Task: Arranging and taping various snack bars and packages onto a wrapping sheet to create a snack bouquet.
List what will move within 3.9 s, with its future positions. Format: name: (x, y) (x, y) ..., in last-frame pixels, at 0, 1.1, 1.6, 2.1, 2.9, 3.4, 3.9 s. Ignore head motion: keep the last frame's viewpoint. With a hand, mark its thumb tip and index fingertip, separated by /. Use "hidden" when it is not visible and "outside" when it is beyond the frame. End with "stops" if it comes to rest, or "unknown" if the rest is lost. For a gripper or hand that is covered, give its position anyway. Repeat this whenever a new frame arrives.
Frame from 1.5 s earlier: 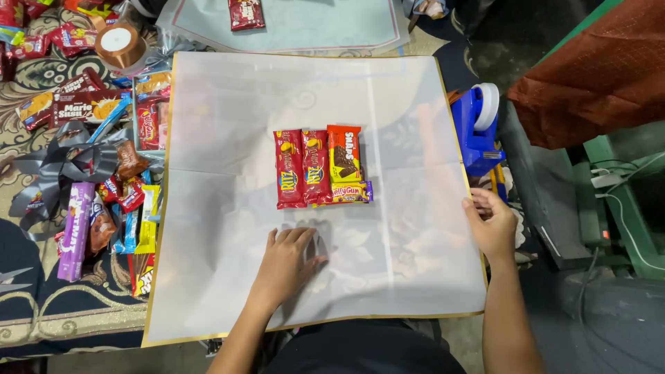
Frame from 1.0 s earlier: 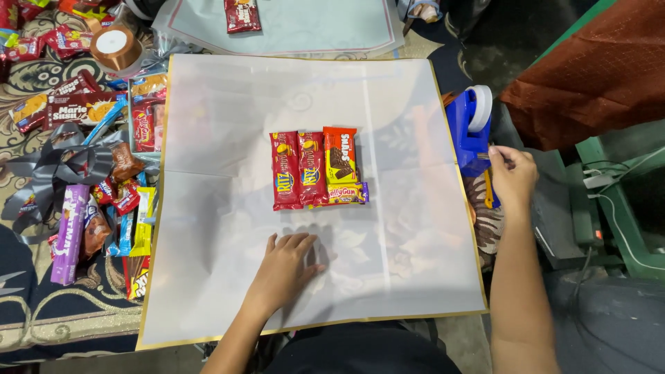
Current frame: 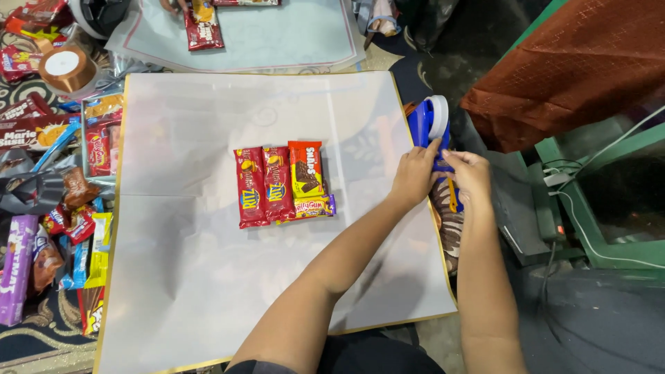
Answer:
strip of clear tape: (443, 145) (449, 215) (451, 216) (453, 221) (416, 197) (293, 186) (270, 190)
left hand: (442, 175)/(438, 138) (447, 174)/(441, 138) (438, 177)/(433, 176) (451, 167)/(450, 169) (381, 151)/(379, 152) (235, 166)/(233, 169) (218, 184)/(209, 184)
right hand: (442, 149)/(445, 152) (463, 271)/(462, 278) (466, 280)/(465, 283) (462, 279)/(460, 283) (450, 246)/(449, 246) (351, 201)/(353, 202) (324, 195)/(327, 195)

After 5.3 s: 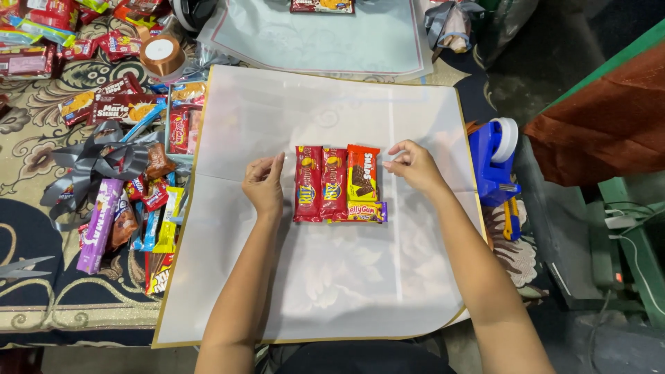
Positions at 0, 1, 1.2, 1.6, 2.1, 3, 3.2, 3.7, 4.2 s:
left hand: (283, 155)/(277, 158) (284, 155)/(281, 158) (286, 157)/(283, 160) (294, 162)/(289, 165) (296, 164)/(285, 162) (287, 160)/(287, 156) (333, 171)/(334, 151) (337, 177)/(338, 155) (325, 169)/(318, 144)
right hand: (387, 166)/(390, 155) (384, 163)/(389, 154) (384, 164)/(388, 155) (383, 169)/(386, 160) (380, 170)/(384, 164) (388, 159)/(387, 155) (355, 169)/(352, 156) (342, 184)/(347, 160) (362, 166)/(354, 155)

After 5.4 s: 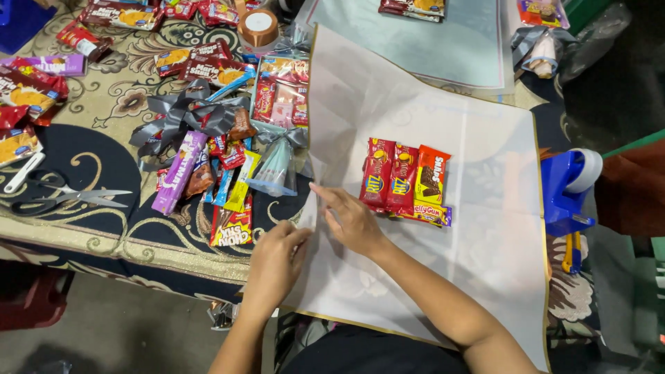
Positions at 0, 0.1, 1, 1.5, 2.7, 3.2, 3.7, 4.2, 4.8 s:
white gold-edged wrapping sheet: (416, 197) (416, 197) (418, 193) (419, 194) (415, 189) (413, 182) (412, 174) (410, 173) (411, 164)
long purple snack bar: (180, 172) (180, 172) (180, 164) (165, 166) (178, 160) stops
brown Ronde snack packet: (202, 175) (202, 175) (198, 173) (189, 168) (206, 162) stops
left hand: (305, 243)/(312, 231) (311, 249)/(318, 236) (196, 200)/(172, 181) (169, 195)/(155, 185) (213, 151)/(203, 143) (219, 81)/(218, 74) (223, 88)/(231, 47) (208, 72)/(196, 40) (203, 78)/(188, 47)
right hand: (328, 210)/(314, 186) (331, 212)/(315, 195) (340, 219)/(338, 216) (340, 220)/(338, 217) (339, 222)/(336, 217) (342, 223)/(334, 218) (341, 221)/(339, 214) (341, 225)/(342, 214) (349, 224)/(345, 210)

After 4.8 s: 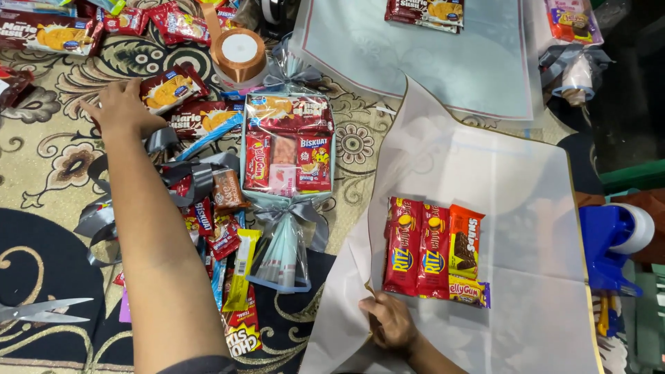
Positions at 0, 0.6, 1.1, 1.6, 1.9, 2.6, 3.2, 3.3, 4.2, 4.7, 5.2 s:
white gold-edged wrapping sheet: (449, 260) (473, 277) (466, 310) stops
maroon Marie Susu biscuit pack: (154, 97) (158, 70) (421, 239) (434, 229) (440, 233) (464, 292) (441, 280) (442, 281) (440, 282) (444, 281) (456, 293)
maroon Marie Susu biscuit pack: hidden (176, 57) (420, 226) (433, 220) (439, 225) (448, 235) (448, 235) (448, 235) (446, 237) (448, 238) (458, 246)
left hand: (165, 123)/(139, 81) (167, 105)/(129, 55) (398, 253)/(426, 208) (428, 256)/(435, 202) (438, 263)/(441, 209) (462, 325)/(454, 247) (405, 254)/(393, 235) (403, 248)/(392, 230) (410, 248)/(397, 221) (406, 255)/(400, 225) (443, 265)/(451, 238)
right hand: (371, 319)/(365, 303) (360, 316)/(381, 323) (387, 329)/(397, 322) (467, 316)/(491, 309) (505, 274)/(535, 262) (486, 280)/(496, 250) (467, 274)/(488, 253) (478, 267)/(496, 253) (481, 253)/(493, 237) (479, 263)/(502, 244) (485, 270)/(483, 245)

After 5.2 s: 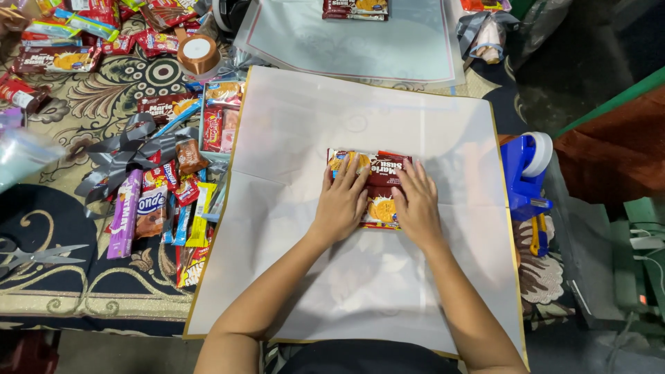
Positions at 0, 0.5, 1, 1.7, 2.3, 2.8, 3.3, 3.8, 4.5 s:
maroon Marie Susu biscuit pack: (372, 207) (371, 206) (373, 207) (370, 207) (371, 208) (313, 258) (302, 257) stops
maroon Marie Susu biscuit pack: (370, 167) (371, 168) (369, 168) (371, 166) (370, 165) (374, 159) (311, 200) (297, 216) (298, 219)
left hand: (366, 190)/(370, 167) (368, 190)/(373, 166) (361, 183)/(359, 158) (333, 192)/(325, 179) (329, 190)/(329, 186) (284, 217)/(287, 216) (266, 207)/(263, 195) (327, 229)/(328, 209) (388, 232)/(391, 190)
right hand: (396, 186)/(396, 169) (377, 191)/(385, 170) (384, 183)/(392, 165) (407, 174)/(412, 173) (409, 173)/(410, 172) (418, 168)/(418, 165) (340, 225)/(345, 222) (357, 263)/(352, 260) (400, 229)/(405, 206)

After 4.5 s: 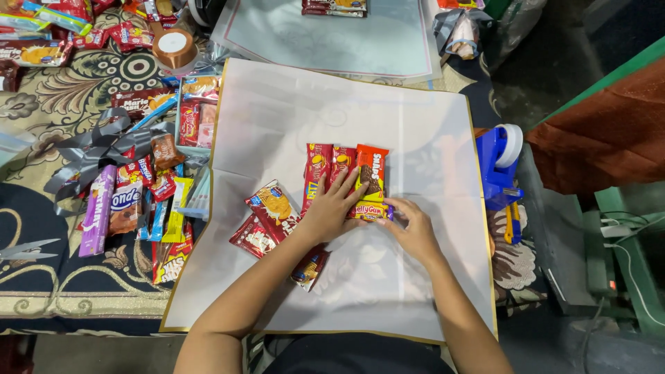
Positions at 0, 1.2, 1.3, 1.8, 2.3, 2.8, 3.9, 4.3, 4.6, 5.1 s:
yellow and purple JellyGum packet: (369, 211) (366, 213) (367, 215) (371, 248) stops
left hand: (367, 224)/(369, 183) (356, 218)/(362, 187) (357, 217)/(363, 187) (361, 223)/(364, 186) (372, 202)/(371, 171) (389, 188)/(382, 155) (389, 188)/(384, 157) (390, 187)/(382, 157) (390, 188)/(381, 157) (378, 175)/(375, 152)
right hand: (378, 221)/(383, 199) (369, 226)/(370, 202) (369, 227)/(369, 204) (376, 263)/(375, 239) (389, 217)/(390, 200) (387, 181)/(387, 164) (387, 175)/(386, 168) (388, 171)/(392, 174) (381, 168)/(390, 172) (369, 161)/(375, 167)

